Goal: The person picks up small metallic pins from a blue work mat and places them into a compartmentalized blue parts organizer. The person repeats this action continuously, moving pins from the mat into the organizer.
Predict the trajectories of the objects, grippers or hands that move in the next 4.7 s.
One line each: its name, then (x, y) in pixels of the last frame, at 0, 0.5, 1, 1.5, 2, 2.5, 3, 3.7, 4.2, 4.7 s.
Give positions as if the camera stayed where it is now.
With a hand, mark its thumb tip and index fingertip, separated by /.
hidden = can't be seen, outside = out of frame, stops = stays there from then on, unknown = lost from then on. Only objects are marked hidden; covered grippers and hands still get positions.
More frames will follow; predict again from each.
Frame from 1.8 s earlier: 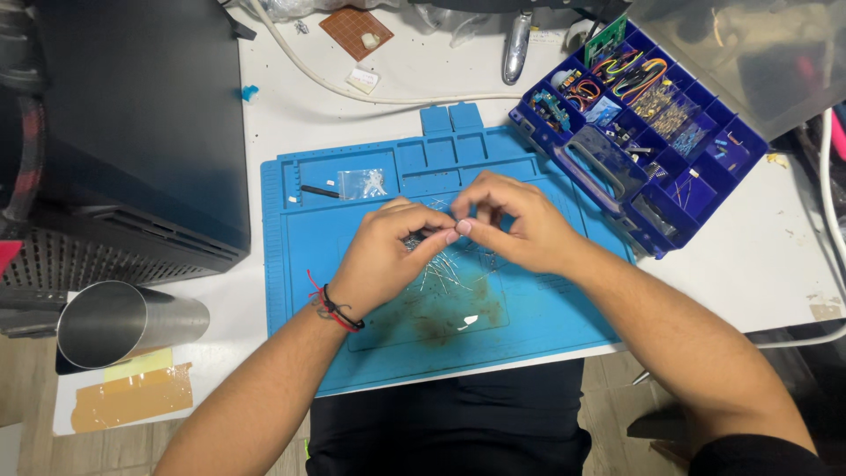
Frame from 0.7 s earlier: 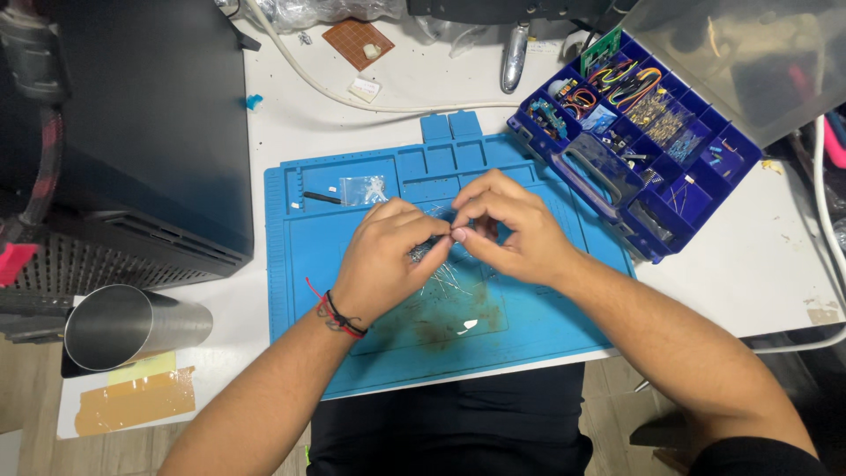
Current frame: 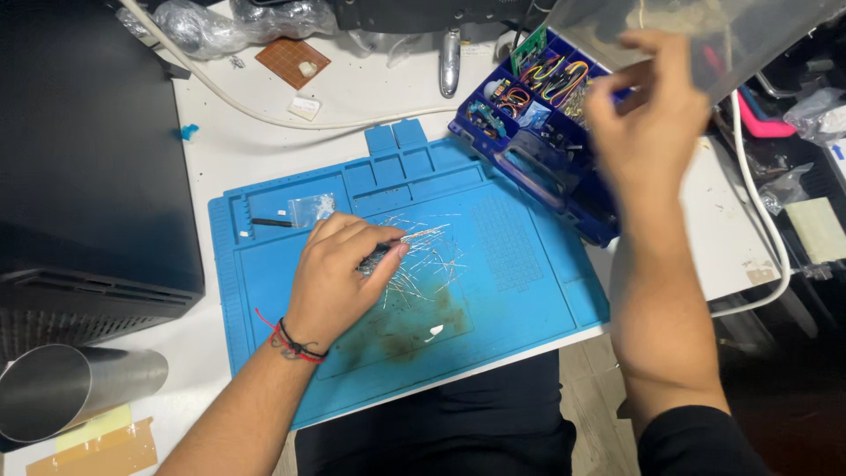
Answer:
thin metal pin: hidden hidden hidden hidden (412, 234) (410, 240) (407, 237) (414, 242) (418, 224) (640, 121)
left hand: (403, 247)/(401, 241) (400, 245)/(398, 240) (415, 273)/(405, 273) (412, 260)/(410, 260) (403, 239)/(407, 243) (407, 248)/(409, 243) (400, 243)/(399, 232) (406, 248)/(405, 238) (387, 237)/(393, 222) (332, 214)/(358, 218)
right hand: (609, 85)/(622, 42) (619, 101)/(656, 83) (454, 183)/(453, 179) (428, 213)/(423, 208) (417, 232)/(406, 227) (415, 234)/(412, 238) (417, 246)/(413, 212) (413, 241)/(419, 241) (433, 213)/(434, 215) (656, 117)/(659, 106)

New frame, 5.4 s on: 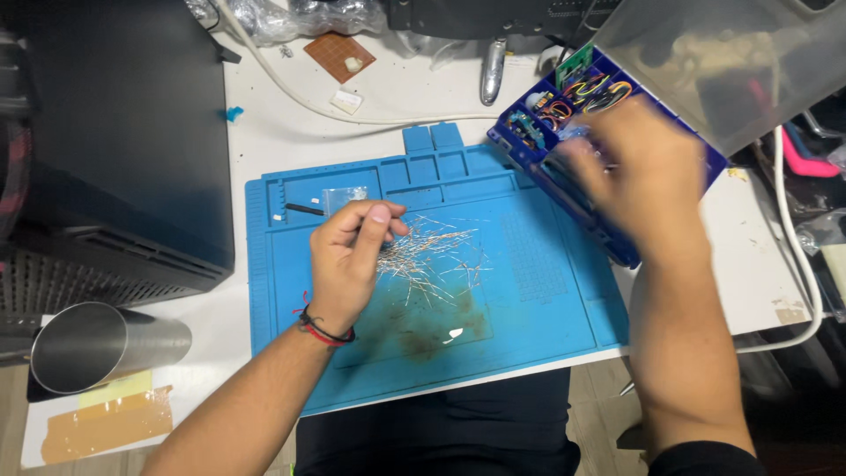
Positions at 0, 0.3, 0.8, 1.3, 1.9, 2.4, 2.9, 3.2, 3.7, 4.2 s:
thin metal pin: hidden hidden hidden (437, 235) (437, 233) (429, 227) (433, 226) (436, 234) (440, 240) (667, 149)
left hand: (381, 209)/(403, 212) (384, 209)/(404, 213) (412, 220)/(418, 216) (428, 239)/(430, 232) (429, 238)/(431, 232) (419, 231)/(420, 227) (408, 221)/(409, 221) (426, 236)/(426, 231) (432, 246)/(433, 242) (396, 221)/(413, 216)
right hand: (568, 141)/(575, 122) (447, 252)/(455, 247) (446, 246)/(451, 244) (447, 232)/(448, 233) (442, 233)/(446, 235) (439, 239)/(440, 205) (698, 244)/(693, 150) (438, 240)/(441, 231) (447, 238)/(447, 239) (693, 138)/(683, 137)

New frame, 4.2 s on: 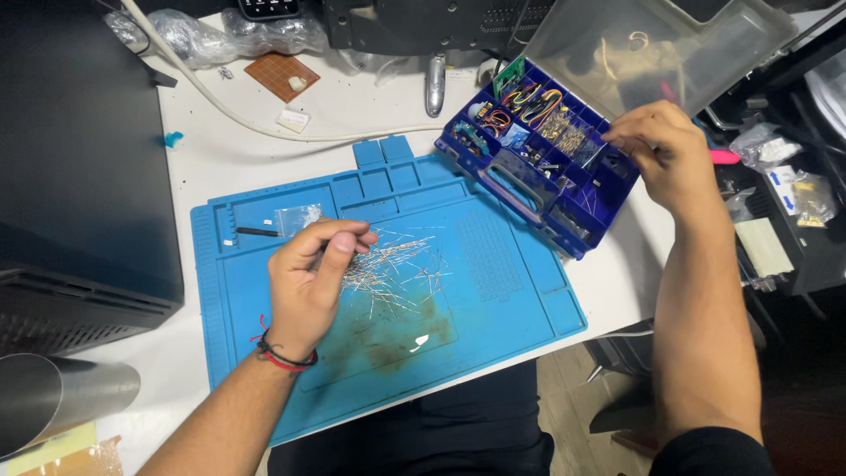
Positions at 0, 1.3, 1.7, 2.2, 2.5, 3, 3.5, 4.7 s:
thin metal pin: hidden hidden hidden (402, 255) (395, 246) (386, 239) (397, 243) (426, 225)
left hand: (348, 235)/(366, 230) (351, 232)/(367, 227) (376, 247)/(384, 229) (392, 259)/(395, 251) (382, 247)/(382, 244) (376, 238)/(374, 220) (391, 243)/(388, 234) (392, 249)/(387, 228)
right hand: (616, 138)/(607, 137) (441, 252)/(442, 249) (447, 252)/(447, 243) (405, 257)/(410, 254) (422, 221)/(422, 214) (421, 228)/(428, 225) (405, 243)/(402, 240) (444, 210)/(441, 214)

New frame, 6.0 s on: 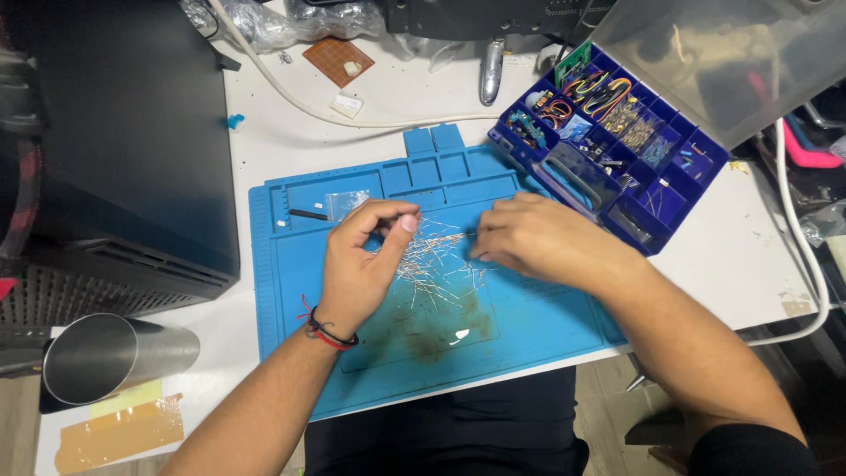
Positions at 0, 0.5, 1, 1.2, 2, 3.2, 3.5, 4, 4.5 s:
thin metal pin: hidden hidden (456, 260) (457, 260) (458, 247) (463, 263) (465, 265) (469, 255) (620, 129)
left hand: (412, 217)/(416, 209) (431, 234)/(437, 225) (447, 268)/(449, 248) (444, 264)/(447, 247) (449, 263)/(450, 244) (455, 269)/(456, 264) (456, 272)/(456, 268) (450, 269)/(450, 263) (442, 254)/(445, 227)
right hand: (482, 256)/(483, 257) (472, 260)/(480, 253) (460, 255)/(470, 254) (461, 253)/(467, 254) (465, 246)/(469, 247) (466, 254)/(474, 260) (470, 258)/(481, 261) (480, 251)/(485, 243) (646, 143)/(637, 150)

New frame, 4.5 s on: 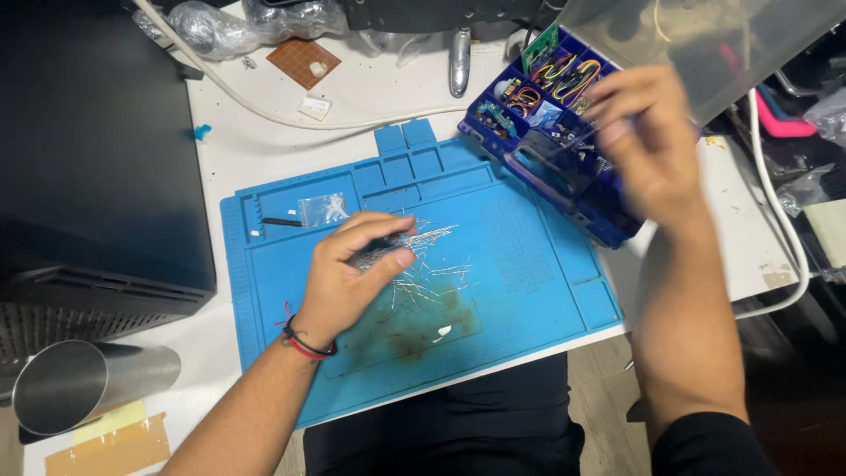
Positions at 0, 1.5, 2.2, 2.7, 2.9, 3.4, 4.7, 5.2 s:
pile of thin metal pins: (403, 253) (373, 265) (374, 277) (379, 270) (371, 278) (381, 288) (401, 280) (401, 280)
left hand: (412, 254)/(414, 226) (337, 246)/(347, 229) (367, 290)/(374, 268) (365, 258)/(373, 260) (355, 262)/(369, 263) (372, 305)/(378, 274) (417, 270)/(415, 267) (409, 256)/(413, 254)
right hand: (607, 126)/(600, 133) (395, 277)/(391, 234) (405, 279)/(402, 270) (403, 277)/(405, 257) (400, 305)/(400, 288) (410, 277)/(404, 267) (428, 260)/(447, 260) (422, 247)/(424, 244)

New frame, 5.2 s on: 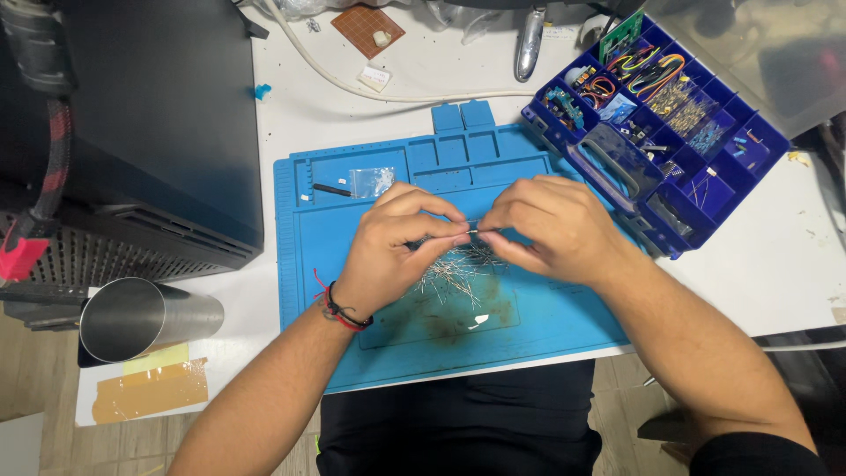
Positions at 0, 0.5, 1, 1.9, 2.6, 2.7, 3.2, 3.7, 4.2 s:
thin metal pin: (473, 231) (568, 139) (677, 76) hidden hidden hidden hidden hidden hidden
left hand: (464, 237)/(469, 235) (461, 225)/(461, 204) (452, 212)/(455, 201) (437, 229)/(446, 219) (449, 221)/(452, 220) (451, 222)/(455, 222) stops
right hand: (480, 230)/(482, 227) (611, 118)/(590, 125) (710, 76)/(699, 61) (475, 213)/(484, 213) (464, 221)/(469, 216) (465, 219)/(469, 215) (467, 218)/(474, 222) (468, 218)/(468, 219) (469, 214)/(467, 213)

